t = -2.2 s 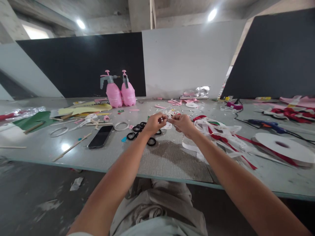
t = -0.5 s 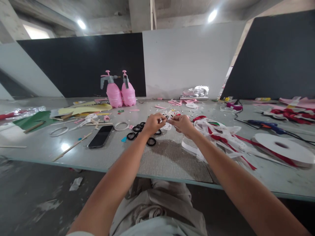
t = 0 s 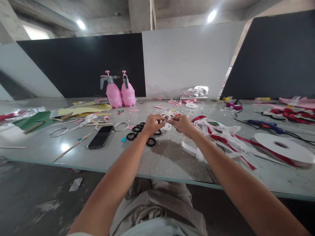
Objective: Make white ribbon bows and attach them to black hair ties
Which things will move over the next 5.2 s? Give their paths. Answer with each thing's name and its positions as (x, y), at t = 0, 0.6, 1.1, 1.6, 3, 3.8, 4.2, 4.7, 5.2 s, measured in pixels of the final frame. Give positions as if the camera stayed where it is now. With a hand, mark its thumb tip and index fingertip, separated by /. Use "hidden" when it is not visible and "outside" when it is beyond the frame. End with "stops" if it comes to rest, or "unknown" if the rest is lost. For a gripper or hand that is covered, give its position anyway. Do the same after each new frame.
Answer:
black hair tie: (161, 121) (162, 120) (162, 119) (164, 119) (166, 119) (165, 118) (167, 120) (169, 123) (163, 118)
left hand: (167, 122)/(168, 122) (166, 120)/(167, 122) (165, 120)/(166, 122) (166, 118)/(167, 121) (167, 121)/(167, 122) (167, 118)/(167, 123) (167, 118)/(167, 121) (154, 110)/(154, 116) (161, 112)/(159, 118)
right hand: (167, 121)/(171, 125) (168, 120)/(172, 124) (167, 120)/(169, 124) (168, 118)/(169, 122) (168, 120)/(173, 124) (168, 119)/(169, 122) (168, 119)/(170, 122) (163, 123)/(165, 126) (172, 115)/(171, 118)

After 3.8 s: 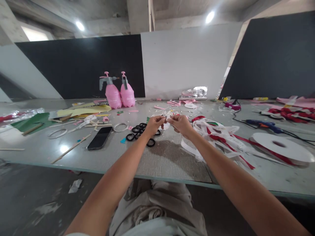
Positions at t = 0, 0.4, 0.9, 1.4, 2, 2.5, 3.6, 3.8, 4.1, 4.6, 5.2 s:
white ribbon strip: (184, 141) (185, 141) (182, 139) (183, 139) (184, 140) (181, 140) (171, 138) (171, 139) (172, 139) (172, 138) (172, 136)
left hand: (166, 118)/(166, 123) (166, 118)/(166, 122) (153, 111)/(153, 116) (160, 113)/(158, 119) (169, 119)/(170, 121) (166, 116)/(164, 122) (164, 115)/(163, 119) (158, 111)/(157, 117) (155, 110)/(154, 118) (165, 116)/(162, 122) (169, 120)/(167, 123)
right hand: (167, 119)/(168, 123) (167, 119)/(169, 123) (162, 124)/(164, 127) (171, 116)/(170, 118) (168, 118)/(169, 121) (165, 121)/(168, 127) (164, 122)/(169, 128) (163, 124)/(169, 129) (163, 123)/(170, 130) (165, 122)/(169, 127) (169, 119)/(171, 120)

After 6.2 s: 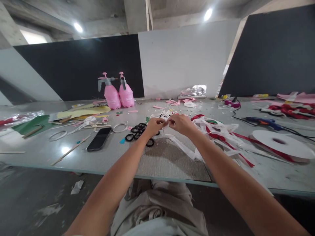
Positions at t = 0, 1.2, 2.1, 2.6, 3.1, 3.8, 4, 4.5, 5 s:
left hand: (169, 123)/(166, 126) (165, 121)/(164, 123) (169, 121)/(167, 123) (168, 122)/(168, 123) (168, 123)/(168, 124) (167, 122)/(168, 123) (167, 122)/(167, 122) (168, 122)/(167, 121) (167, 120)/(167, 116)
right hand: (171, 123)/(169, 123) (178, 117)/(177, 118) (171, 116)/(173, 117) (169, 121)/(167, 122) (170, 122)/(168, 123) (170, 121)/(167, 122) (168, 121)/(168, 122) (181, 109)/(182, 114) (168, 115)/(169, 123)

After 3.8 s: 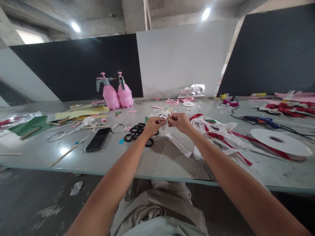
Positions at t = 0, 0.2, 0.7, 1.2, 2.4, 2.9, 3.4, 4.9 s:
white ribbon strip: (168, 135) (168, 135) (167, 134) (167, 133) (165, 130) (168, 125) (172, 122) (162, 115)
left hand: (166, 122)/(167, 122) (166, 122)/(166, 122) (166, 121)/(166, 121) (166, 120)/(166, 115) (171, 124)/(167, 127) (171, 124)/(170, 124) (171, 122)/(172, 127) (150, 109)/(153, 110)
right hand: (169, 121)/(166, 122) (167, 120)/(167, 122) (180, 108)/(180, 113) (167, 115)/(168, 123) (172, 111)/(169, 114) (181, 106)/(179, 108) (183, 104)/(181, 107) (209, 100)/(208, 99)

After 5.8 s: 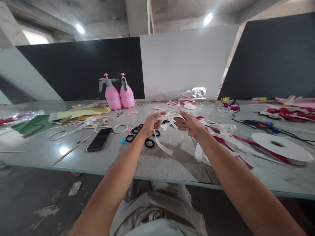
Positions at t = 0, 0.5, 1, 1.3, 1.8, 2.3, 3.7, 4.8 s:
white ribbon strip: (167, 118) (169, 119) (168, 117) (164, 120) (163, 125) (161, 134) (162, 123) (164, 123)
left hand: (162, 114)/(166, 113) (162, 115)/(164, 113) (157, 110)/(160, 118) (150, 109)/(156, 114) (156, 111)/(159, 113) (156, 111)/(157, 113) (157, 112)/(157, 113) (161, 115)/(163, 116)
right hand: (179, 110)/(183, 119) (179, 117)/(185, 122) (185, 107)/(182, 113) (175, 112)/(175, 115) (175, 111)/(176, 121) (166, 124)/(162, 128) (171, 113)/(171, 119) (169, 118)/(173, 118)

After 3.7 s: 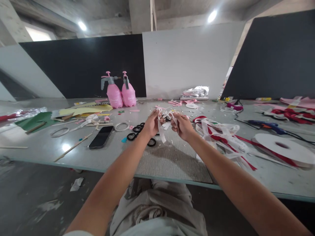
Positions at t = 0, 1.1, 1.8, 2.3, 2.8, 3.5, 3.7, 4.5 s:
white ribbon strip: (164, 122) (166, 122) (169, 120) (166, 122) (170, 120) (170, 127) (168, 131) (171, 121)
left hand: (160, 110)/(160, 112) (163, 114)/(165, 115) (164, 113)/(162, 114) (166, 115)/(164, 114) (170, 119)/(166, 108) (169, 119)/(168, 113) (170, 119)/(169, 116) (166, 116)/(164, 116)
right hand: (174, 112)/(173, 118) (171, 116)/(175, 117) (172, 117)/(178, 113) (167, 119)/(167, 122) (172, 115)/(173, 115) (170, 123)/(169, 124) (167, 126)/(166, 127) (174, 115)/(172, 114)

